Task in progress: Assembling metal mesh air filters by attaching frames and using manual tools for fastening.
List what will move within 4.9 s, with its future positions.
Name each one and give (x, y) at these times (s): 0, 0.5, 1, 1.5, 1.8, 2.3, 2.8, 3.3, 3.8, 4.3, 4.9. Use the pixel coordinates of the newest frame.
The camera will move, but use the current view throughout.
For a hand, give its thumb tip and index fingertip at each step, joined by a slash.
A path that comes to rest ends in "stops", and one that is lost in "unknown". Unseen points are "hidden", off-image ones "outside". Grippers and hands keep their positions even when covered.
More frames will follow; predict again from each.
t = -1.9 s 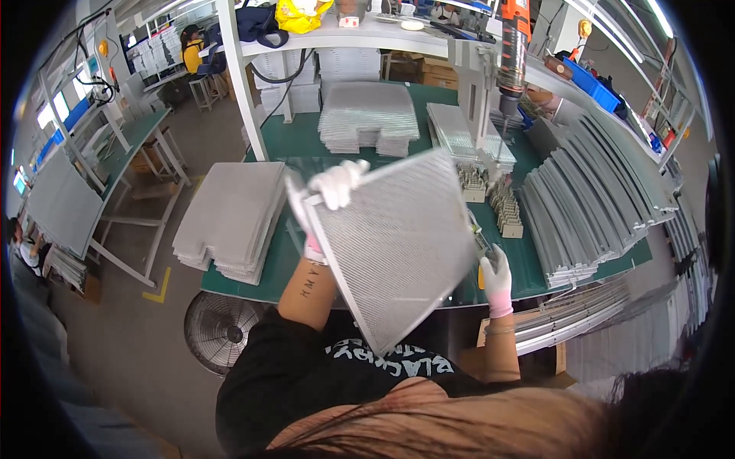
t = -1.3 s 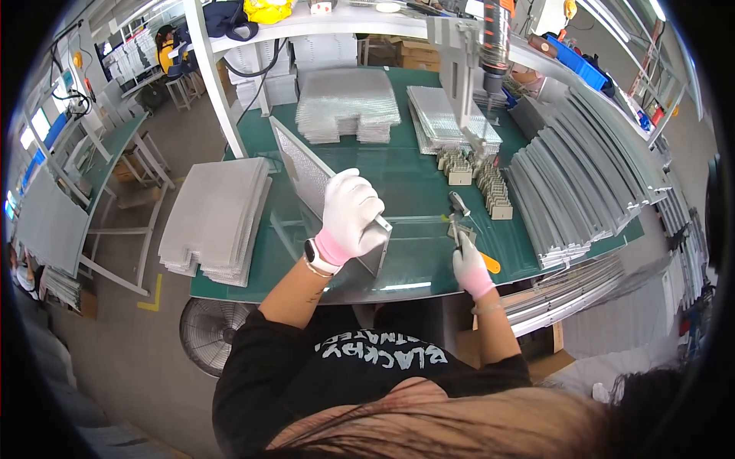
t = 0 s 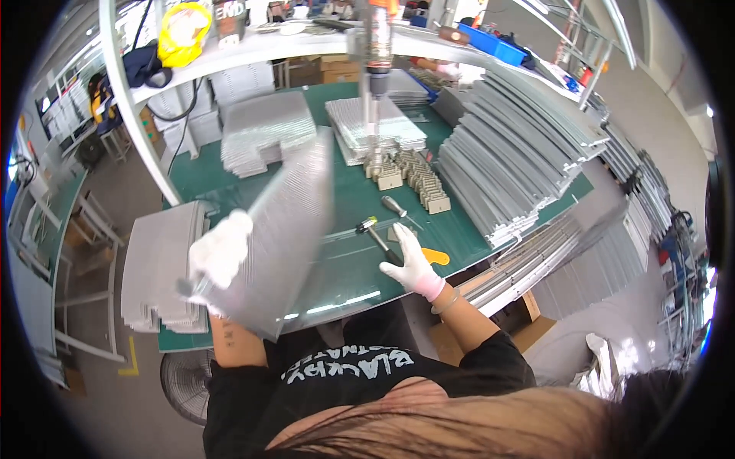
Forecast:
framed metal mesh filter: (279, 235) (516, 144) (551, 104) (547, 99) (547, 99) (558, 94) (573, 76) (391, 215) (311, 271) stops
small black-handled mallet: (384, 247) (384, 247) (384, 247) (384, 247) (384, 247) (384, 247) (384, 247) (388, 245) (392, 243) (271, 237) (283, 236)
left hand: (215, 282)/(228, 277) (204, 246)/(188, 227) (188, 294)/(160, 287) (164, 287)/(143, 276) (172, 305)/(152, 293) (180, 309)/(158, 294) (179, 310)/(157, 298) (336, 289)/(339, 254) (276, 295)/(246, 279) (291, 312)/(270, 290) (290, 312)/(270, 290)
right hand: (380, 268)/(393, 227) (584, 227)/(587, 211) (592, 127)/(596, 130) (568, 190)/(571, 178) (574, 161)/(585, 148) (576, 134)/(581, 126) (572, 154)/(572, 145) (391, 325)/(384, 325) (410, 264)/(412, 245) (296, 261)/(283, 240) (305, 250)/(291, 229)

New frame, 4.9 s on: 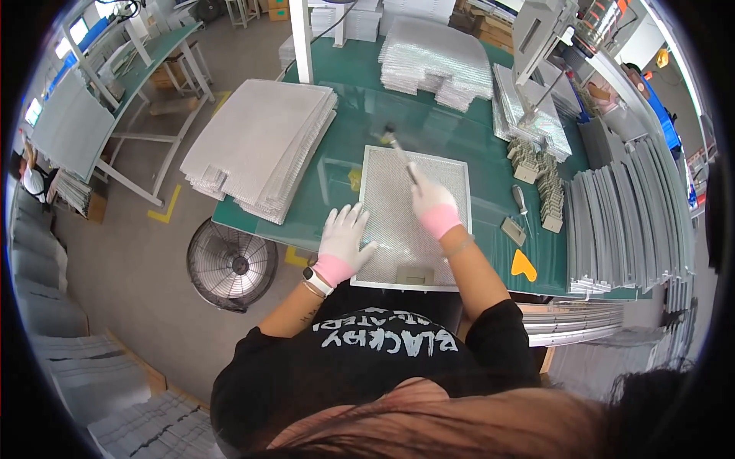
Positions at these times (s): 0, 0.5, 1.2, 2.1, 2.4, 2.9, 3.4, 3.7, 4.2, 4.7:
framed metal mesh filter: (411, 218) (412, 218) (577, 229) (678, 199) stops
small black-handled mallet: (409, 168) (504, 214) stops
fine gray notched mesh sheet: (255, 138) (255, 138) (255, 138) (247, 135) (258, 137) (401, 189) (396, 191) (404, 189) (398, 183) (402, 180)
left hand: (373, 244)/(365, 212) (353, 269)/(359, 269) (279, 173)/(266, 153) (252, 192)/(219, 172) (218, 158)/(203, 150) (420, 259)/(395, 239) (410, 56)/(380, 38) (409, 34)/(388, 8) (385, 29)/(382, 22) (394, 25)/(393, 17)
right hand: (420, 192)/(416, 164) (502, 282)/(502, 275) (608, 312)/(622, 299) (673, 291)/(681, 285) (552, 279)/(555, 269) (447, 225)/(452, 204) (429, 215)/(433, 193) (432, 216)/(436, 195) (430, 210)/(435, 189) (429, 211)/(434, 190)

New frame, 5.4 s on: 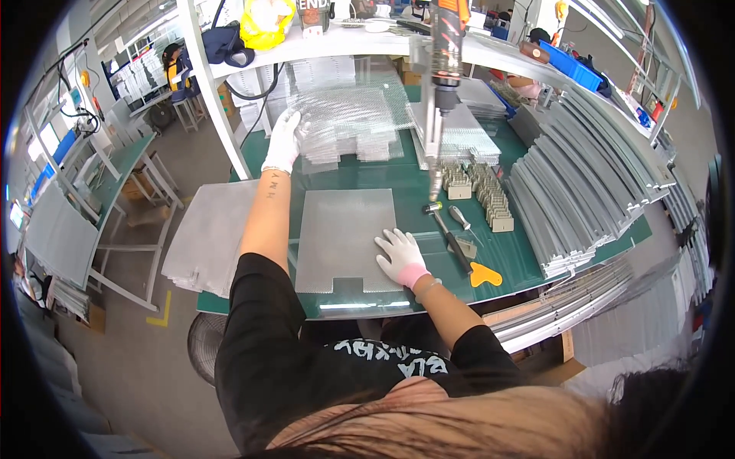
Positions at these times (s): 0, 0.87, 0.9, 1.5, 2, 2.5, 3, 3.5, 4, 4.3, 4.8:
fine gray notched mesh sheet: (347, 239) (358, 248) (358, 248) (358, 249) (357, 248) (358, 241) stops
shiny expanded metal mesh sheet: (348, 122) (362, 249) (363, 250) (359, 253) (359, 255) (361, 246) stops
shiny expanded metal mesh sheet: (459, 131) (459, 131) (459, 131) (459, 131) (459, 131) (459, 131) (440, 123) (454, 137) (442, 130) (438, 102) (305, 202)
left hand: (300, 115)/(300, 108) (330, 283)/(304, 259) (329, 283)/(304, 259) (328, 285)/(304, 261) (325, 286)/(306, 259) (327, 283)/(314, 256) (329, 283)/(315, 256) (329, 283)/(315, 256) (328, 280)/(315, 254) (330, 278)/(317, 255) (318, 280)/(310, 256)
right hand: (380, 257)/(380, 238) (411, 284)/(425, 250) (410, 284)/(423, 251) (405, 288)/(412, 266) (410, 286)/(412, 267) (438, 145)/(455, 150) (443, 137)/(462, 137) (450, 165)/(460, 159) (441, 149)/(459, 141) (450, 148)/(474, 124) (369, 307)/(375, 264)

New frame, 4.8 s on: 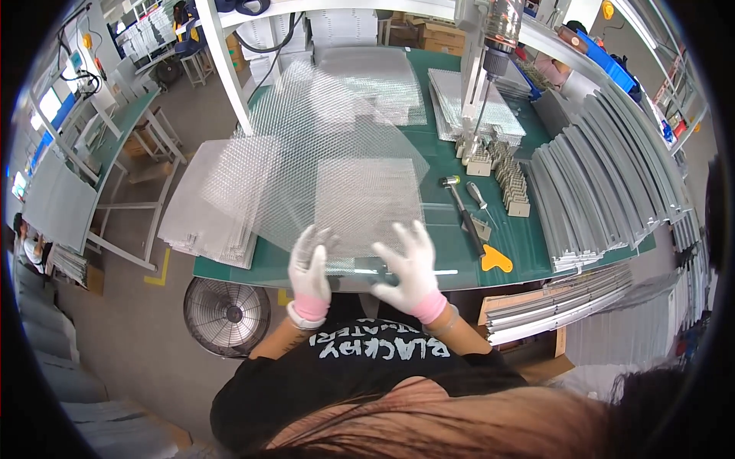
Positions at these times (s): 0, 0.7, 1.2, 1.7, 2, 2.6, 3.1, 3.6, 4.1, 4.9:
shiny expanded metal mesh sheet: (316, 166) (372, 206) (370, 212) (372, 212) (374, 219) (376, 233) (376, 234) (373, 236) (373, 236) (380, 252)
gray-beige latch handle: (480, 228) (480, 228) (480, 228) (480, 228) (483, 230) (498, 226) (384, 312) (376, 304) (374, 305) (410, 309)
left hand: (323, 252)/(316, 225) (344, 232)/(326, 202) (343, 237)/(327, 207) (342, 234)/(325, 205) (342, 246)/(336, 211) (351, 313)/(363, 322) (354, 294)/(363, 296) (368, 301)/(374, 309) (363, 303)/(372, 303) (410, 297)/(415, 265)
right hand: (376, 284)/(387, 240) (414, 232)/(428, 204) (409, 239)/(422, 214) (412, 236)/(422, 217) (485, 227)/(483, 214) (502, 225)/(501, 225) (386, 313)/(378, 311) (386, 299)/(378, 302) (399, 296)/(393, 297) (424, 300)/(413, 301)

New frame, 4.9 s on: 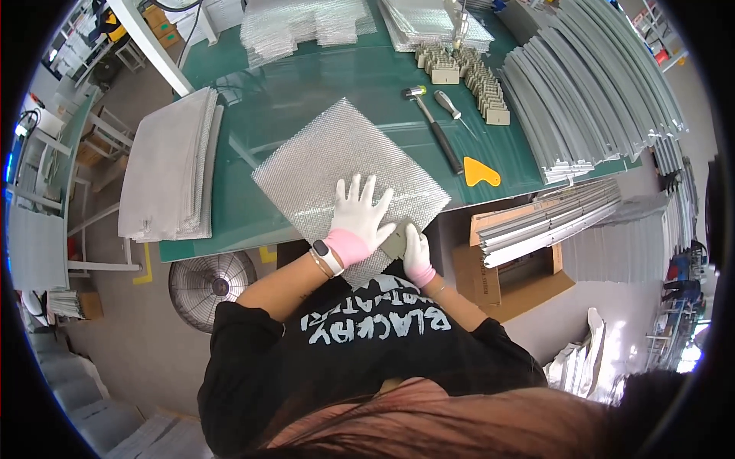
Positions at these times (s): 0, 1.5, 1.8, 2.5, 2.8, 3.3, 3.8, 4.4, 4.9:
shiny expanded metal mesh sheet: (348, 184) (329, 140) (329, 140) (329, 140) (328, 165) (318, 108) (322, 121) (326, 124) (364, 107)
gray-beige latch handle: (394, 242) (342, 191) (342, 191) (342, 191) (314, 228) (316, 160) (327, 171) (336, 172) (366, 172)
aluminum frame strip: hidden (466, 221) (364, 212) (423, 241) (401, 260) (407, 250) (422, 247) (426, 247) (445, 264)
left hand: (391, 228)/(390, 191) (406, 241)/(410, 221) (203, 216)/(237, 200) (304, 259)/(270, 233) (363, 235)/(381, 230) (372, 147)/(379, 144) (387, 160)/(399, 160) (266, 181)/(270, 162) (293, 179)/(292, 157)
right hand: (408, 228)/(396, 231) (344, 287)/(328, 266) (511, 204)/(488, 199) (433, 116)/(425, 122) (388, 202)/(375, 203) (403, 215)/(397, 191) (397, 164)/(391, 148) (391, 161)/(390, 155) (437, 172)/(432, 157)

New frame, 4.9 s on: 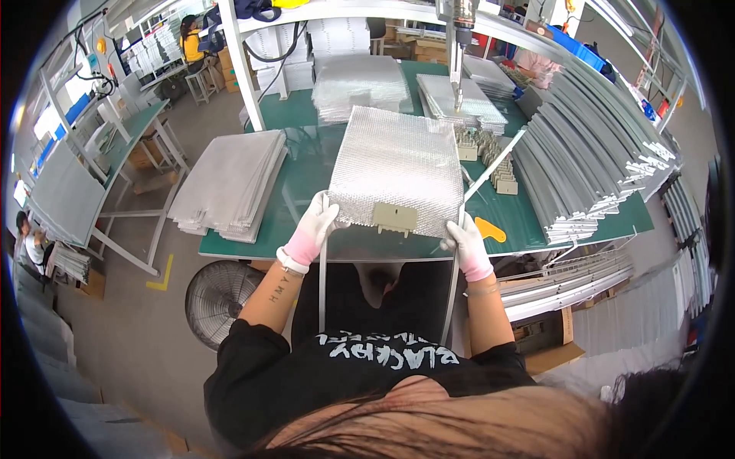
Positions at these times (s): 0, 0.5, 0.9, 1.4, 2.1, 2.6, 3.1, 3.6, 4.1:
shiny expanded metal mesh sheet: (399, 170) (319, 143) (354, 39) (359, 99) (363, 168) (363, 186) (370, 275) (371, 283) (367, 281)
gray-beige latch handle: (394, 217) (330, 246) (351, 141) (362, 180) (362, 219) (360, 217) (359, 214) (359, 220) hidden
aluminum frame strip: (451, 298) (428, 233) (428, 199) (433, 187) (436, 190) (435, 183) (439, 229) (439, 239) (432, 227)
left hand: (338, 207)/(339, 193) (244, 242)/(250, 217) (276, 130)/(273, 118) (304, 177)/(301, 166) (300, 178)/(298, 163) (282, 164)/(283, 146) (319, 260)/(333, 250) (309, 238)/(322, 236) (378, 225)/(377, 230)
right hand: (450, 221)/(447, 211) (411, 222)/(411, 199) (426, 132)/(437, 145) (425, 171)/(425, 160) (431, 166)/(430, 153) (447, 152)/(441, 138) (461, 257)/(470, 260) (464, 286)/(461, 276) (461, 251)/(457, 247)

